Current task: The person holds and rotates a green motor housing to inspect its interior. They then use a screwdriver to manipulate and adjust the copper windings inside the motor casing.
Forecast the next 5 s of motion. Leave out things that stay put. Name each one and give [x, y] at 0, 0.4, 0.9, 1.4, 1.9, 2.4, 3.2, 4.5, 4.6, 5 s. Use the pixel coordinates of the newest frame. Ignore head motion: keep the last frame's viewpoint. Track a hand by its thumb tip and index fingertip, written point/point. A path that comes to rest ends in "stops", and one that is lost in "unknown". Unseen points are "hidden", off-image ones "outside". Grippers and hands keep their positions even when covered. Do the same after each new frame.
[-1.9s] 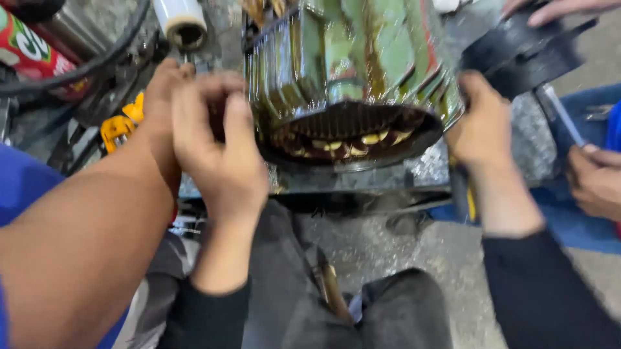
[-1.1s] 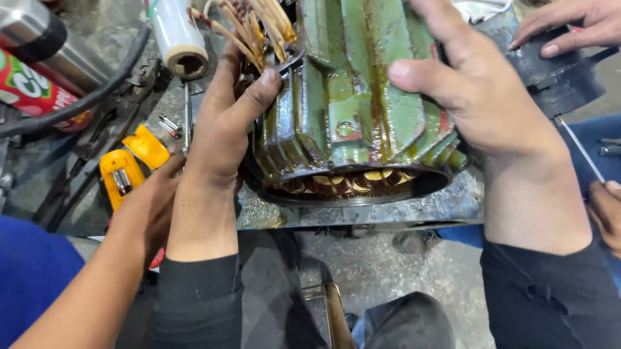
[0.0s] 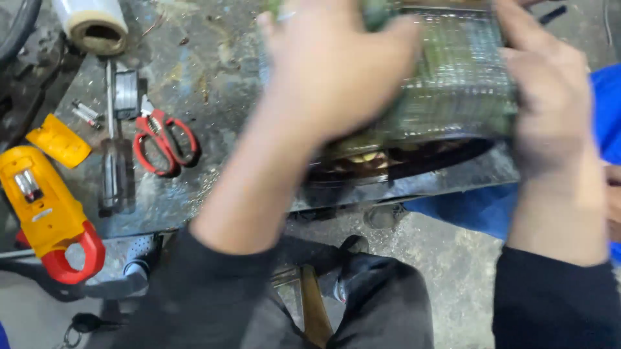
green finned motor housing: [408, 82] [401, 60] [378, 71] [340, 72] [337, 77] [336, 78] [270, 60] [253, 57] [242, 55] [235, 45]
left hand: [386, 23]/outside outside outside outside [355, 214]/[260, 100] [353, 200]/[254, 93] [131, 158]/[133, 20] [119, 51]/outside [151, 129]/[79, 57] [167, 153]/[131, 80]
right hand: [496, 51]/[482, 1] [531, 52]/[497, 20] [530, 78]/[498, 41] [508, 42]/[449, 22] [500, 41]/[459, 10] [487, 50]/[459, 17] [419, 92]/[417, 42] [385, 51]/[366, 2] [392, 57]/[370, 10] [391, 62]/[369, 14]

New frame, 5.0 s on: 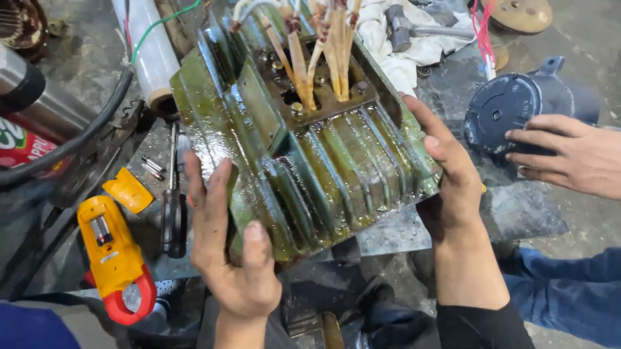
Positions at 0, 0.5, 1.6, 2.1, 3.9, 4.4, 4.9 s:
green finned motor housing: [306, 136] [284, 136] [365, 118] [374, 123] [321, 130] [318, 146] [304, 134]
left hand: [252, 223]/[225, 162] [178, 196]/[186, 136] [369, 160]/[379, 121] [409, 176]/[402, 119] [244, 63]/[251, 54] [157, 130]/[165, 122] [169, 148]/[176, 110]
right hand: [429, 142]/[404, 98] [393, 177]/[392, 128] [509, 165]/[499, 124] [493, 154]/[485, 102] [372, 218]/[432, 175] [392, 229]/[434, 178] [454, 220]/[423, 141]

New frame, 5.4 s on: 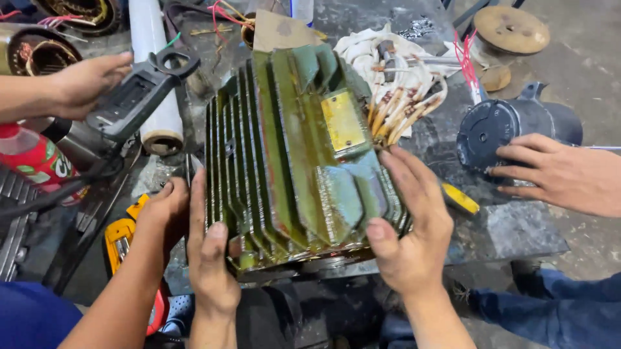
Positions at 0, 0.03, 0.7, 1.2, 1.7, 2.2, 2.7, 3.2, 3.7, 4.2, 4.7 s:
green finned motor housing: [303, 160] [307, 162] [390, 143] [382, 161] stops
yellow and black screwdriver: [452, 193] [452, 193] hidden hidden hidden outside [424, 335] [423, 344] [402, 346] [389, 341] outside
left hand: [219, 228]/[197, 178] [222, 227]/[201, 176] [424, 189]/[413, 147] [411, 197]/[401, 150] [347, 319]/[340, 282] [405, 293]/[413, 284] [405, 264]/[421, 269] [398, 267]/[407, 276] [382, 270]/[396, 279] [373, 266]/[383, 282] [355, 274]/[365, 291]
right hand: [375, 222]/[386, 159] [380, 223]/[389, 159] [502, 207]/[475, 184] [491, 222]/[493, 200] [451, 266]/[447, 233] outside/[422, 313] outside/[418, 303] outside/[407, 312] outside/[396, 329] outside/[383, 308] outside/[365, 319]

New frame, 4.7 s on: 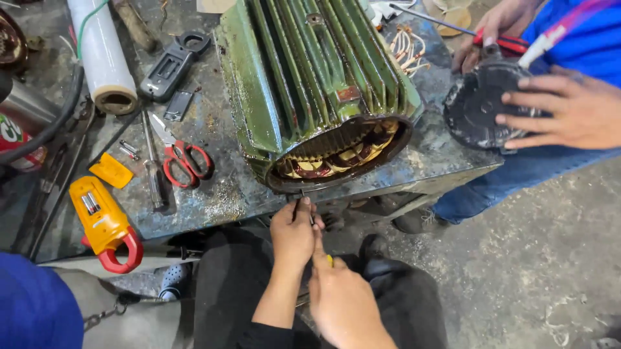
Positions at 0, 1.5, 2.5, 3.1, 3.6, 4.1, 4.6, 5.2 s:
yellow and black screwdriver: [328, 259] [334, 251] [355, 246] [363, 252] [366, 245] [362, 244] [375, 240] [366, 245]
left hand: [307, 198]/[317, 211] [309, 196]/[319, 208] [343, 192]/[352, 199] [346, 188]/[359, 195] [348, 190]/[361, 204] [350, 188]/[359, 200] [354, 185]/[368, 201] [358, 182]/[368, 197]
right hand: [317, 276]/[318, 233] [330, 275]/[323, 228] [350, 253]/[357, 219] [360, 252]/[361, 216] [366, 245]/[364, 216] [361, 252]/[359, 215] [371, 250]/[369, 215] [365, 250]/[369, 215]

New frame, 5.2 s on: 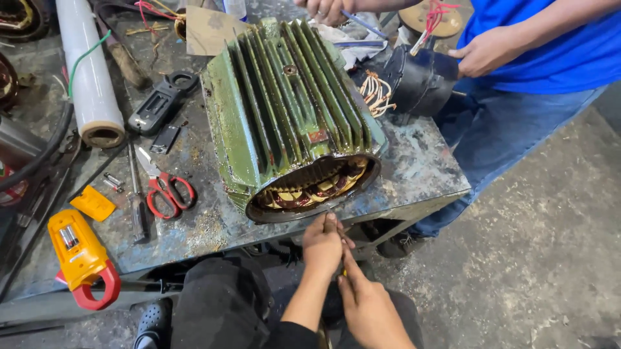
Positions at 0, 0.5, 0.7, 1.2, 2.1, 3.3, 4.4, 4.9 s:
yellow and black screwdriver: [344, 271] [363, 269] [350, 272] [371, 267] [370, 262] [371, 261] [322, 279] [317, 281]
left hand: [336, 211]/[345, 224] [347, 208]/[360, 223] [336, 214]/[347, 227] [351, 203]/[364, 218] [355, 201]/[365, 216] [353, 204]/[365, 222] [307, 224]/[313, 242] [304, 223]/[312, 229]
right hand: [343, 277]/[346, 242] [362, 274]/[360, 244] [352, 278]/[351, 243] [373, 272]/[369, 238] [368, 270]/[367, 234] [365, 273]/[367, 236] [317, 285]/[323, 256] [315, 283]/[318, 254]

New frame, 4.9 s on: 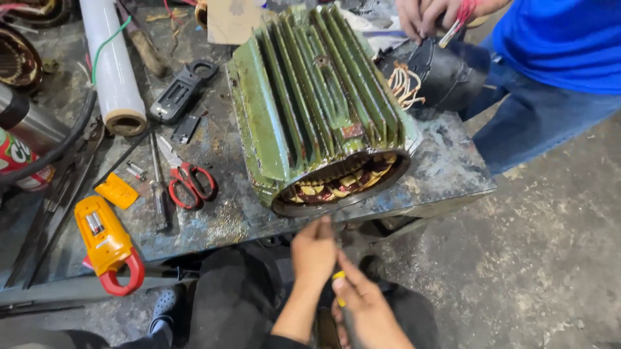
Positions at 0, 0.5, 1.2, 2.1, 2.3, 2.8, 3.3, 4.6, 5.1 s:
yellow and black screwdriver: [339, 277] [351, 278] [358, 281] [402, 233] [410, 230] [400, 232] [399, 232] [378, 240] [388, 240]
left hand: [327, 218]/[334, 225] [339, 216]/[347, 233] [348, 225]/[358, 228] [348, 216]/[358, 212] [354, 215]/[363, 212] [345, 218]/[355, 214] [343, 219]/[352, 214] [325, 221]/[335, 219] [333, 215]/[344, 216]
right hand: [338, 280]/[340, 250] [352, 279]/[351, 249] [353, 289]/[361, 251] [402, 244]/[379, 224] [410, 247]/[386, 225] [398, 244]/[375, 224] [391, 244]/[373, 224] [374, 248]/[358, 234] [380, 255]/[366, 229]

